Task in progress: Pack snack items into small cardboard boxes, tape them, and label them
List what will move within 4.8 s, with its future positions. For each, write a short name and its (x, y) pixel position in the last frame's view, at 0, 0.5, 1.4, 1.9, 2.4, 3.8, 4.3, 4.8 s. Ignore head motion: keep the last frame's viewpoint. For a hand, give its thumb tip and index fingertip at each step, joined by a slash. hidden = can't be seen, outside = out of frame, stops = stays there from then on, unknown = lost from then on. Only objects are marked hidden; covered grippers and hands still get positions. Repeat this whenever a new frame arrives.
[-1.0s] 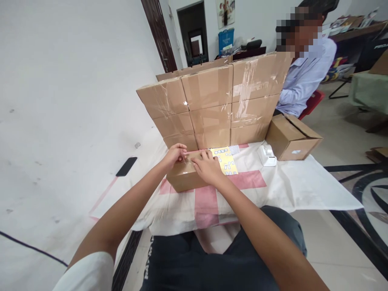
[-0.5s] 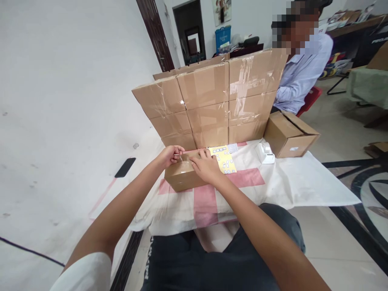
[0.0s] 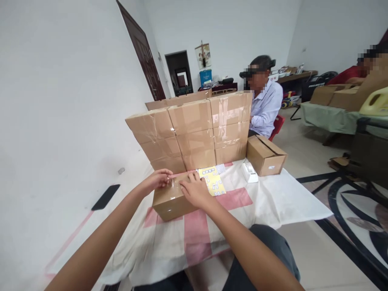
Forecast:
small taped cardboard box: (175, 199) (174, 200) (171, 199) (166, 197) (165, 199) hidden (160, 213) (161, 217)
left hand: (170, 179)/(172, 176) (174, 182)/(176, 183) (175, 178)/(172, 182) (177, 177)/(176, 175) (178, 176)/(177, 184) unknown

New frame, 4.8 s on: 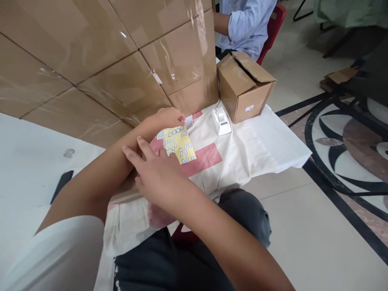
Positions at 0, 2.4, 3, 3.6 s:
small taped cardboard box: (130, 191) (151, 175) (151, 175) (144, 174)
small white label: (189, 121) (175, 124) (148, 157) (174, 162)
left hand: (182, 126)/(180, 127) (163, 115)/(163, 118) (109, 183)/(126, 174) (91, 183)/(97, 176)
right hand: (138, 174)/(126, 150) (138, 121)/(140, 104) (125, 182)/(123, 185) (160, 165)/(168, 165)

